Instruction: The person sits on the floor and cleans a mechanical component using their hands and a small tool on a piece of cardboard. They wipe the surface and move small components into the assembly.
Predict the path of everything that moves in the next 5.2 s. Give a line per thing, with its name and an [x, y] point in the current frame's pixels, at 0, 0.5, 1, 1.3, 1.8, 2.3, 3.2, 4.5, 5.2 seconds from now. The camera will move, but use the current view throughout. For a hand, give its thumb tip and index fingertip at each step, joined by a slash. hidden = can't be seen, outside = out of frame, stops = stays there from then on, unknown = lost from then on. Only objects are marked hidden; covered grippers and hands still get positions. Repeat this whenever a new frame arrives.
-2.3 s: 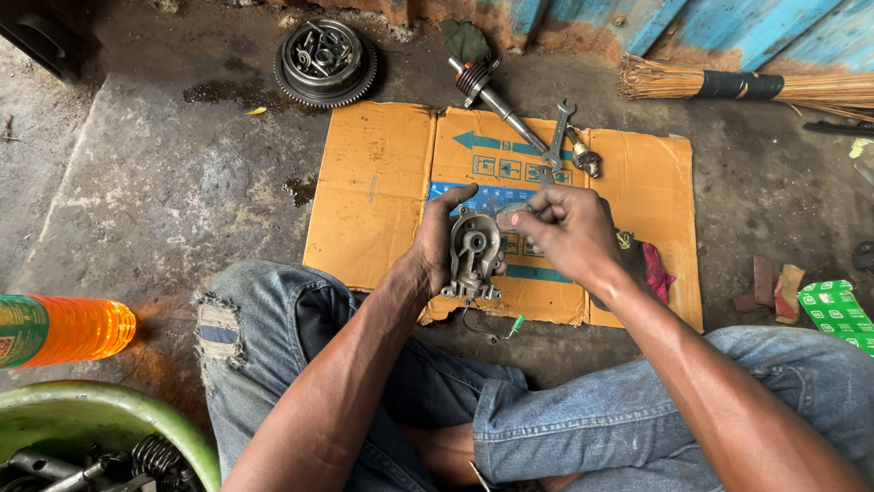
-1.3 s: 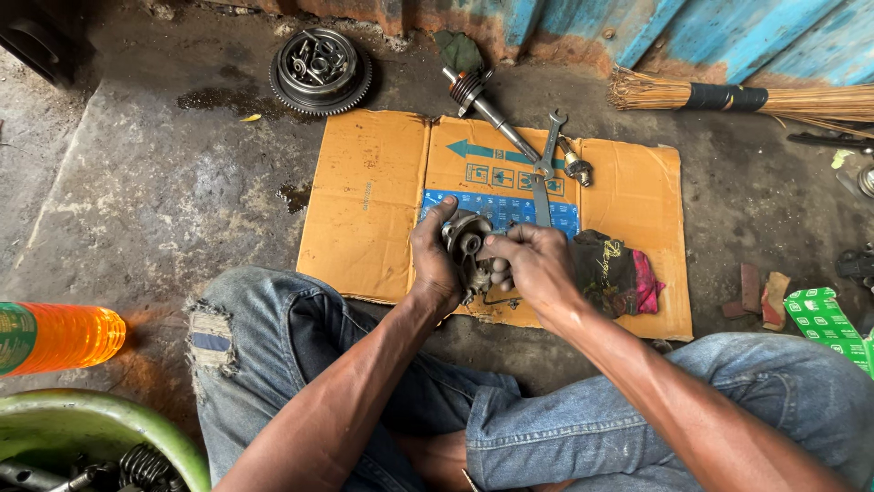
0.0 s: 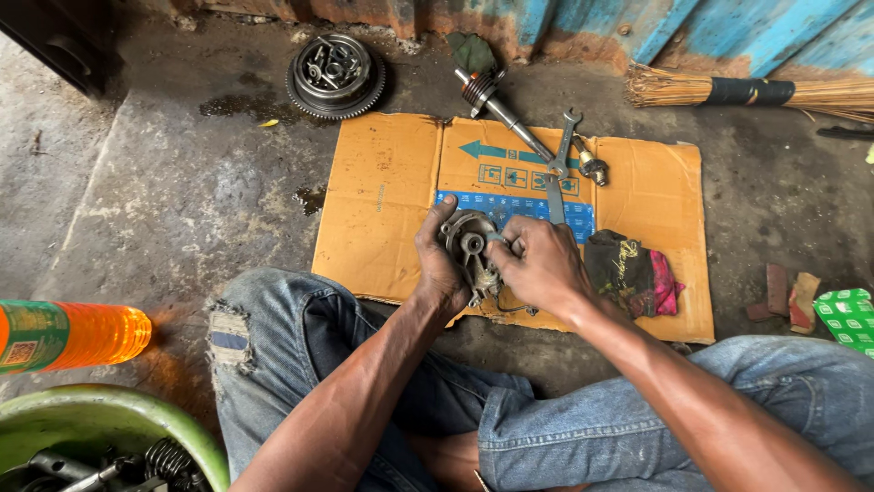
left hand: [446, 200]/[475, 219] [454, 201]/[483, 224] [455, 201]/[482, 220] [463, 204]/[480, 217] [480, 207]/[493, 218] [464, 201]/[486, 216] [466, 203]/[486, 214] [489, 206]/[500, 222] [474, 202]/[481, 228]
right hand: [500, 249]/[513, 260] [495, 252]/[500, 267] [499, 242]/[497, 251] [492, 259]/[503, 253] [496, 268]/[503, 261] [495, 255]/[503, 267] [495, 243]/[493, 237] [493, 252]/[495, 246] [486, 261]/[479, 245]

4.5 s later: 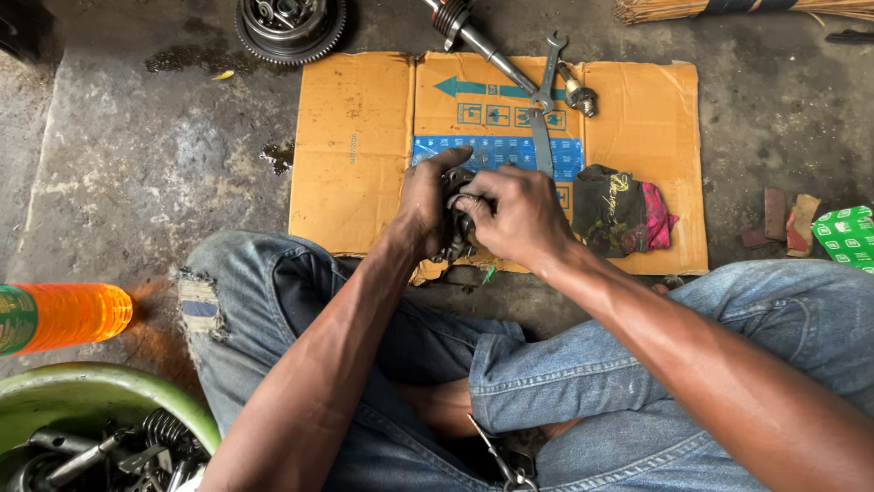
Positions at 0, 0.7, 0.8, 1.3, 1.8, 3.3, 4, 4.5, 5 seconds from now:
grey metal housing with wire and green connector: [456, 209] [439, 207] [438, 209] [442, 206] [459, 173] [440, 194] [443, 208] [440, 214] [445, 199]
small folded sandpaper piece: hidden hidden hidden hidden [490, 141] [481, 152] hidden hidden [475, 181]
left hand: [459, 150]/[473, 167] [443, 148]/[453, 175] [443, 155]/[455, 174] [429, 164]/[455, 176] [419, 131]/[469, 133] [450, 151]/[472, 163] [425, 151]/[455, 158] [456, 173]/[466, 167] [465, 166]/[467, 160]
right hand: [466, 200]/[469, 193] [459, 209]/[450, 192] [462, 204]/[452, 190] [474, 193]/[468, 197] [494, 145]/[491, 145] [477, 151]/[478, 147] [467, 169]/[456, 167] [476, 184]/[454, 194] [490, 182]/[495, 185]

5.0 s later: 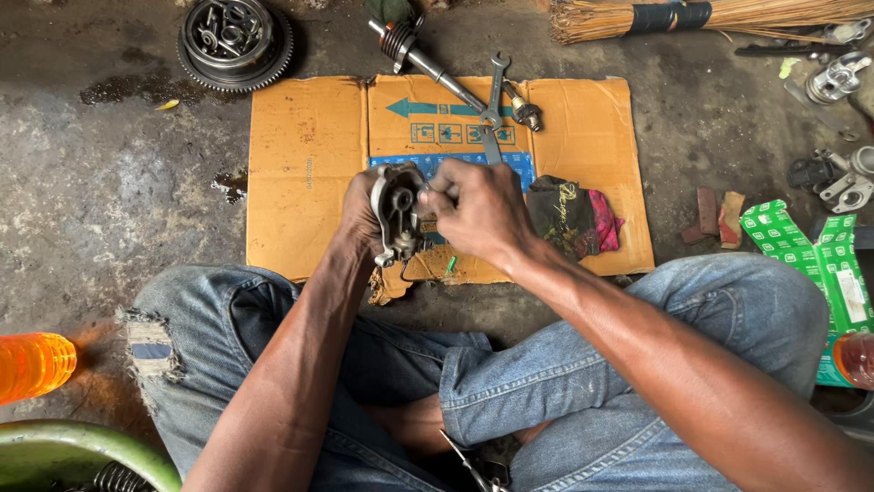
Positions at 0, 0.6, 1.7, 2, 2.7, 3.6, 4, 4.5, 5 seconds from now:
grey metal housing with wire and green connector: [399, 212] [399, 230] [404, 214] [379, 178] [397, 178] [396, 202] [404, 202] [401, 206] [381, 197]
small folded sandpaper piece: [425, 193] hidden [449, 164] [472, 159] [476, 170] [407, 195] [409, 203] [411, 212] [411, 200]
left hand: [416, 179]/[417, 173] [403, 186]/[413, 198] [398, 170]/[417, 182] [349, 138]/[360, 169] [396, 147]/[372, 169] [372, 169]/[406, 171] [387, 170]/[406, 178] [377, 179]/[393, 174] [351, 173]/[368, 167]
right hand: [439, 193]/[444, 196] [412, 218]/[411, 219] [458, 164]/[465, 166] [466, 160]/[484, 156] [463, 180]/[475, 175] [401, 203]/[420, 208] [406, 227]/[415, 228] [408, 219]/[415, 220] [407, 205]/[416, 215]

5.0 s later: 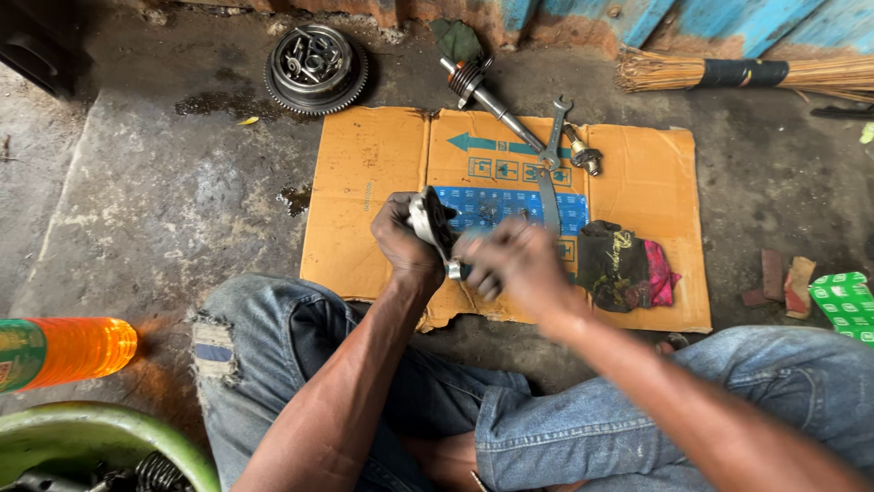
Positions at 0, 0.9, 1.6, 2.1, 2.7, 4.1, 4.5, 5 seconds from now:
grey metal housing with wire and green connector: [434, 230] [428, 225] [436, 228] [454, 248] [450, 278] [452, 280] [459, 298] [474, 257]
small folded sandpaper piece: [468, 241] [461, 255] [473, 233] [488, 228] hidden hidden hidden [506, 207]
left hand: [408, 204]/[426, 200] [394, 200]/[414, 206] [407, 202]/[419, 207] [433, 203]/[480, 222] [476, 230]/[501, 231] [501, 271]/[504, 249] [492, 244]/[508, 289] [473, 217]/[499, 254]
right hand: [463, 245]/[471, 255] [460, 264]/[478, 270] [473, 242]/[478, 252] [496, 243]/[494, 238] [458, 273]/[457, 261] [465, 265]/[457, 259] [474, 285]/[454, 278] [499, 214]/[496, 202]

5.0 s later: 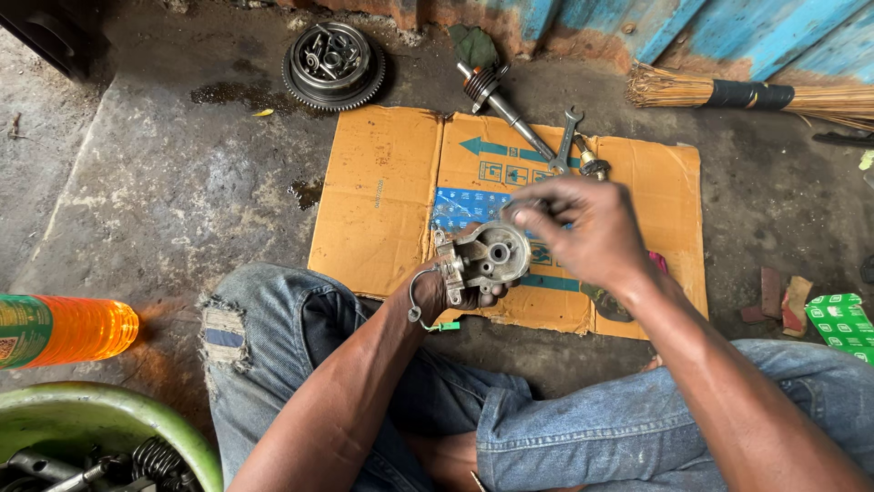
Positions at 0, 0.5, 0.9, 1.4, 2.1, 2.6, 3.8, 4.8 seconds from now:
grey metal housing with wire and green connector: [486, 257] [476, 261] [478, 254] [434, 206] [470, 229] [454, 234] [460, 235] [462, 237]
small folded sandpaper piece: [523, 208] [475, 251] [515, 250] [554, 250] [560, 270] stops
flat steel scraper blade: [557, 204] [557, 204] [557, 204] [557, 204] [552, 210] [499, 217] [501, 224] [494, 233]
left hand: [487, 218]/[511, 255] [494, 226]/[510, 247] [474, 197]/[497, 219] [404, 165]/[445, 170] [452, 184]/[492, 204] [422, 204]/[456, 206] [430, 204]/[468, 201] [431, 201]/[440, 207]
right hand: [518, 214]/[515, 203] [500, 256]/[489, 249] [495, 258]/[488, 248] [551, 262]/[543, 258] [552, 224]/[557, 226] [482, 231]/[482, 224] [481, 234]/[482, 230] [469, 243]/[477, 240]

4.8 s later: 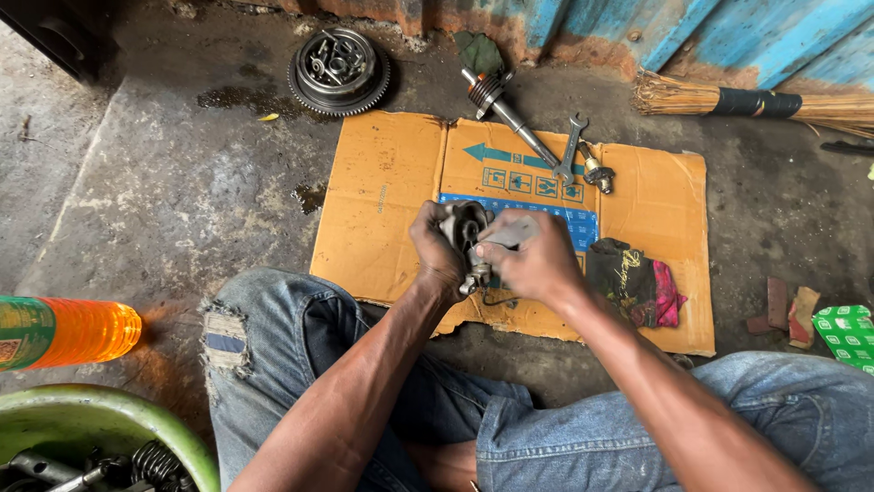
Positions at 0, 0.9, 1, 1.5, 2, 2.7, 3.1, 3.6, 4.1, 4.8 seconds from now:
grey metal housing with wire and green connector: [468, 242] [467, 237] [471, 234] [476, 246] [465, 235] [476, 245] [462, 227] [470, 243] [480, 257] [482, 254]
flat steel scraper blade: [503, 239] [513, 232] [518, 239] [524, 226] [499, 247] [523, 224] [484, 253] [509, 237] [510, 244] [517, 245]
left hand: [438, 206]/[447, 212] [436, 206]/[463, 208] [439, 207]/[467, 204] [446, 202]/[477, 205] [442, 204]/[463, 208] [450, 205]/[489, 205] [441, 204]/[460, 205] [445, 206]/[465, 205] [476, 220]/[491, 231] [475, 212]/[491, 234]
right hand: [477, 249]/[484, 246] [478, 242]/[480, 241] [485, 238]/[480, 239] [500, 234]/[498, 231] [470, 234]/[479, 238] [496, 222]/[498, 223] [467, 247]/[472, 248] [478, 235]/[481, 231] [489, 250]/[489, 243] [483, 252]/[487, 248]

